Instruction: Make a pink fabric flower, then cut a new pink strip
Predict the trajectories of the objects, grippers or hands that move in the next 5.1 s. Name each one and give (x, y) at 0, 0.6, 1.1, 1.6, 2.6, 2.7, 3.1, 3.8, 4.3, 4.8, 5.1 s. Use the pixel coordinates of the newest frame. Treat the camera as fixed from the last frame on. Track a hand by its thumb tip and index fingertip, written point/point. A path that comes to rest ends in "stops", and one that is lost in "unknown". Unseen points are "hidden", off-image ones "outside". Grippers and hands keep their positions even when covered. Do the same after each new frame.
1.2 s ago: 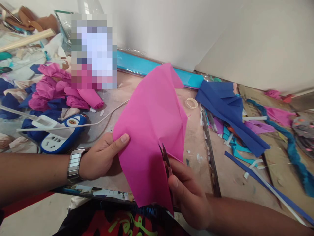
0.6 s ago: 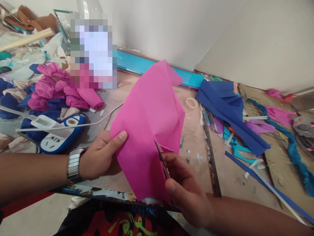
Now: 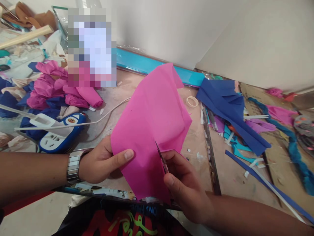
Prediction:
pink fabric sheet: (150, 132) (148, 131) (148, 130) (148, 131) (144, 134) (144, 134) (146, 134) (147, 135) (145, 134) stops
metal scissors: (164, 164) (161, 160) (163, 157) (163, 156) (163, 156) (164, 156) (164, 157) (165, 157) (164, 157) (166, 157) (163, 159)
left hand: (133, 151)/(131, 167) (134, 152)/(137, 163) (134, 148)/(138, 159) (135, 147)/(138, 159) (133, 140)/(142, 146) (134, 142)/(144, 147) (135, 145)/(148, 146) (135, 143)/(144, 148) (135, 141)/(144, 148) (135, 141)/(145, 145) (136, 141)/(143, 150)
right hand: (165, 174)/(159, 163) (159, 167)/(156, 160) (161, 163)/(157, 160) (160, 162)/(157, 161) (162, 163)/(157, 161) (162, 161)/(157, 160) (163, 162)/(159, 161) (165, 163)/(160, 161) (164, 163)/(161, 162) (166, 164)/(162, 163) (164, 166)/(161, 161)

